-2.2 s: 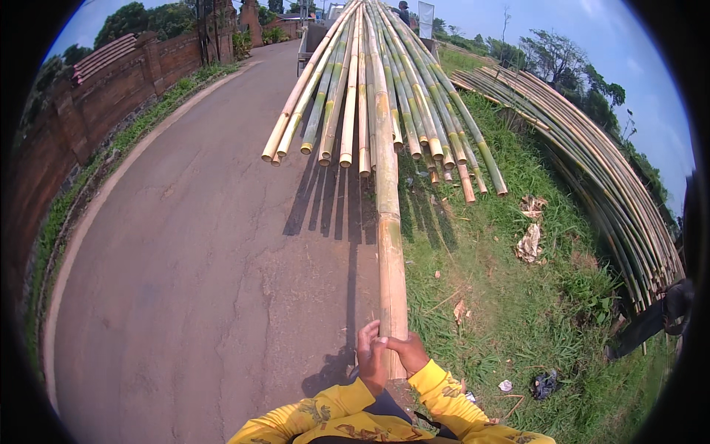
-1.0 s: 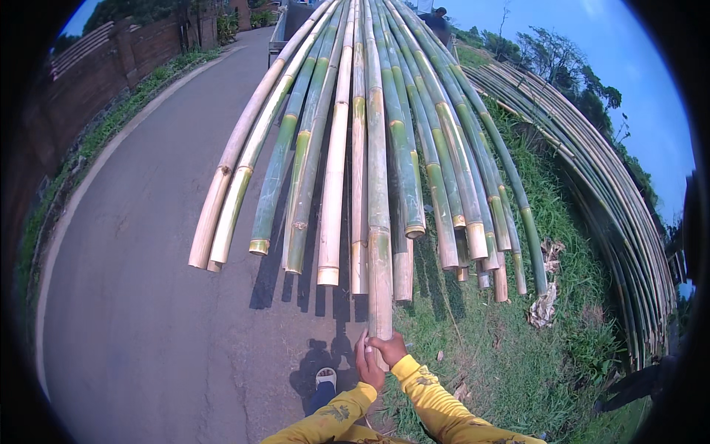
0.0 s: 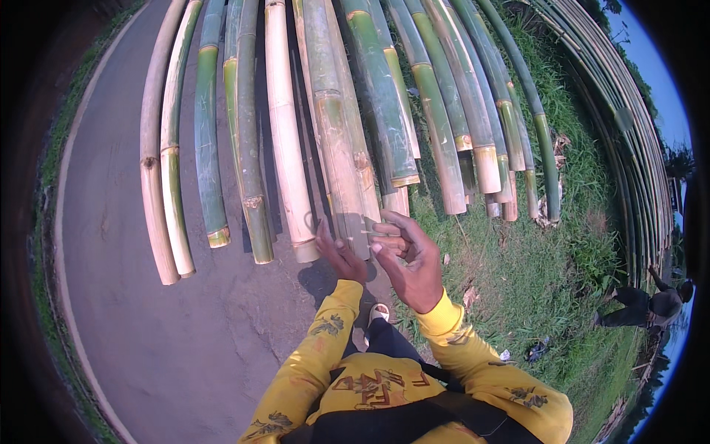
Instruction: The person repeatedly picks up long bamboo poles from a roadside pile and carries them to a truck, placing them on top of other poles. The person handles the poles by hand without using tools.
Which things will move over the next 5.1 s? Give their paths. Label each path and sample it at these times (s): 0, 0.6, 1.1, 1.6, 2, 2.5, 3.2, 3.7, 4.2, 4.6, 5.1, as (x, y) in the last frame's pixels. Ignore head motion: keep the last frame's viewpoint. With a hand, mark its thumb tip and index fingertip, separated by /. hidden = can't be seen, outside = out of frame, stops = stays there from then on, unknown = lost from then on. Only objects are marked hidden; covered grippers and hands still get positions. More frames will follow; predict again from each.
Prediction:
pale tan-green bamboo pole: (328, 100) (489, 112) hidden hidden hidden hidden hidden hidden hidden hidden hidden
left hand: (340, 240)/(326, 220) (309, 222)/(301, 210) (434, 311)/(424, 309) (500, 314)/(499, 307) (542, 377)/(539, 375) (545, 366)/(543, 363) (563, 387)/(556, 388) (573, 385)/(571, 384) (579, 389)/(577, 386) (587, 375)/(583, 376) (604, 357)/(602, 357)
right hand: (374, 242)/(381, 215) (487, 330)/(495, 310) (520, 397)/(525, 390) (528, 407)/(531, 405) (487, 413)/(482, 411) (529, 430)/(522, 424) (536, 429)/(532, 428) (566, 410)/(561, 409) (589, 393)/(585, 391) (592, 385)/(590, 384) (604, 367)/(602, 365)

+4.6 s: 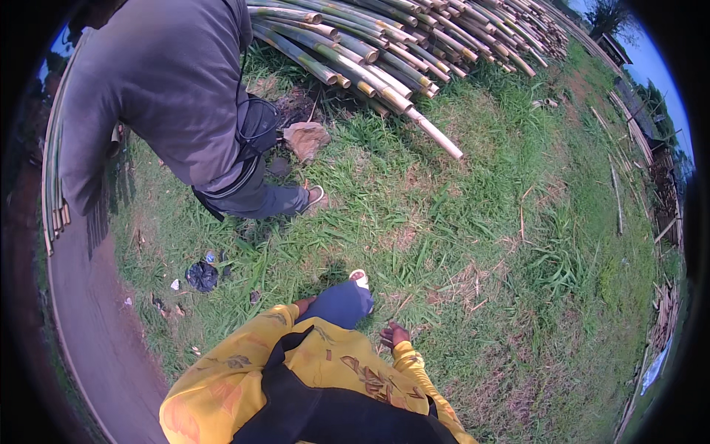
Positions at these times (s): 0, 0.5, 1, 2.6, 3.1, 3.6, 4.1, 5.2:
left hand: (315, 297)/(317, 301) (309, 240)/(311, 241) (327, 224)/(318, 232) (283, 147)/(286, 151) (266, 151)/(274, 150) (259, 144)/(267, 145) (262, 136)/(271, 140) (266, 115)/(266, 119)
right hand: (390, 321)/(389, 321) (419, 267)/(421, 264) (403, 169)/(406, 178) (308, 40)/(305, 42) (308, 45)/(306, 48) (324, 14)/(323, 17) (344, 28)/(342, 36) (368, 52)/(378, 51)

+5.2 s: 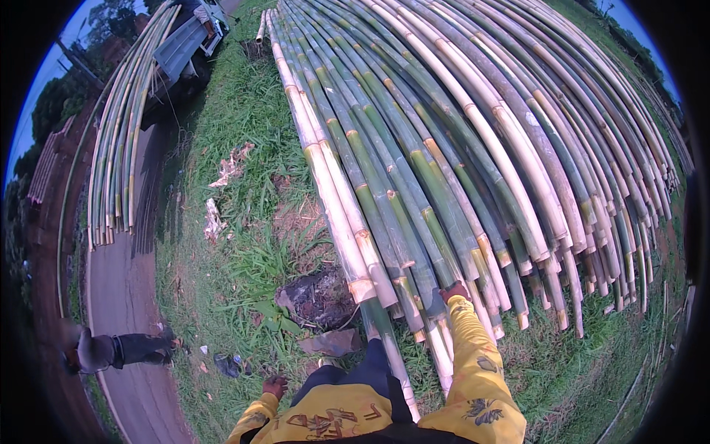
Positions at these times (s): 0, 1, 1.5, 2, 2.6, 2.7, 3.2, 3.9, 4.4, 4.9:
green bamboo pole with yellow band and white scuff: (346, 150) (368, 185) (350, 147) (343, 145) (337, 120) (320, 123) (208, 145) (179, 173) (164, 183) (148, 189)
left hand: (282, 379)/(283, 376) (286, 394)/(286, 394) (288, 421)/(287, 417) (288, 407)/(290, 407) (301, 408)/(303, 406) (300, 409)/(302, 408) (288, 428)/(291, 424) (252, 417)/(252, 415) (177, 332)/(179, 330) (166, 285)/(173, 281)
right hand: (440, 293)/(457, 285) (410, 275)/(422, 264) (395, 259)/(414, 257) (388, 262)/(406, 251) (385, 224)/(391, 220) (353, 226)/(357, 223) (200, 249)/(208, 247) (186, 269)/(195, 266) (181, 278)/(186, 277) (167, 283)/(173, 274)

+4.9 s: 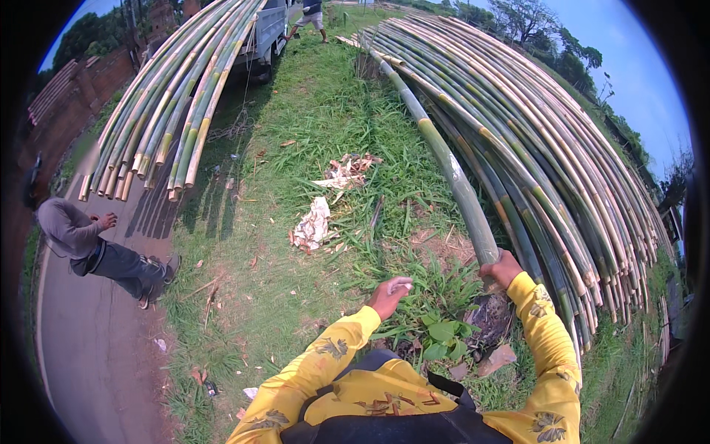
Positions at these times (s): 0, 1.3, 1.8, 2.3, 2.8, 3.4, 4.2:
green bamboo pole with yellow band and white scuff: (430, 135) (425, 138) (438, 147) (418, 149) (274, 123) (261, 149) (86, 221)
left hand: (408, 286)/(411, 282) (442, 282)/(451, 298) (450, 273)/(457, 291) (453, 274)/(459, 283) (316, 243)/(355, 246) (282, 281)/(297, 284) (93, 316)/(103, 312)
right hand: (481, 273)/(485, 261) (479, 291)/(475, 283) (481, 288)/(470, 286) (475, 285)/(473, 275) (326, 252)/(335, 241) (284, 292)/(282, 286) (102, 321)/(105, 309)

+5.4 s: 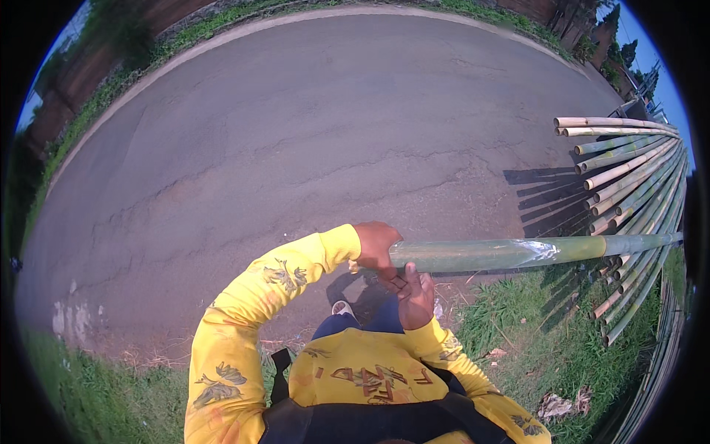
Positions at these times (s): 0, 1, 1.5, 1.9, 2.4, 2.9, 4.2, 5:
green bamboo pole with yellow band and white scuff: (577, 249) (468, 165) (473, 197) (484, 228) (533, 237) (583, 231) (653, 193) (631, 179)
left hand: (388, 277)/(392, 255) (273, 192)/(282, 191) (282, 235)/(289, 232) (290, 265)/(295, 262) (330, 288)/(333, 282) (405, 314)/(403, 313) (619, 232)/(610, 239) (596, 213)/(583, 212)
right hand: (414, 261)/(397, 255) (278, 177)/(286, 190) (284, 214)/(296, 229) (301, 271)/(301, 269) (320, 283)/(321, 275) (391, 309)/(394, 309) (611, 237)/(604, 232) (591, 214)/(585, 213)

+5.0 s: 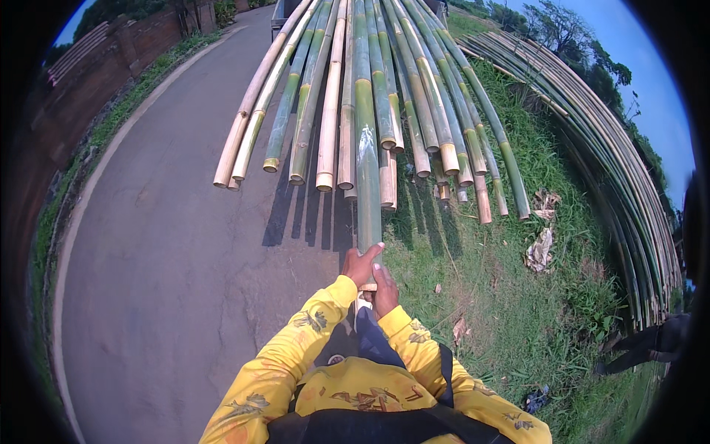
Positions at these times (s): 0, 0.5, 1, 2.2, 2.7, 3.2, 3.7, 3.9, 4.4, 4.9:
green bamboo pole with yellow band and white scuff: (365, 111) (369, 84) (363, 73) hidden hidden hidden hidden hidden hidden hidden
left hand: (380, 245)/(365, 253) (377, 155)/(359, 169) (369, 138)/(349, 143) (433, 344)/(436, 337) (402, 361)/(404, 356) (532, 416)/(527, 413) (501, 426)/(498, 422) (512, 439)/(506, 435) (578, 426)/(570, 428) (592, 407)/(588, 407)
right hand: (377, 264)/(368, 264) (376, 167)/(367, 170) (363, 150)/(362, 158) (383, 415)/(367, 407) outside/(396, 443) outside outside outside outside outside

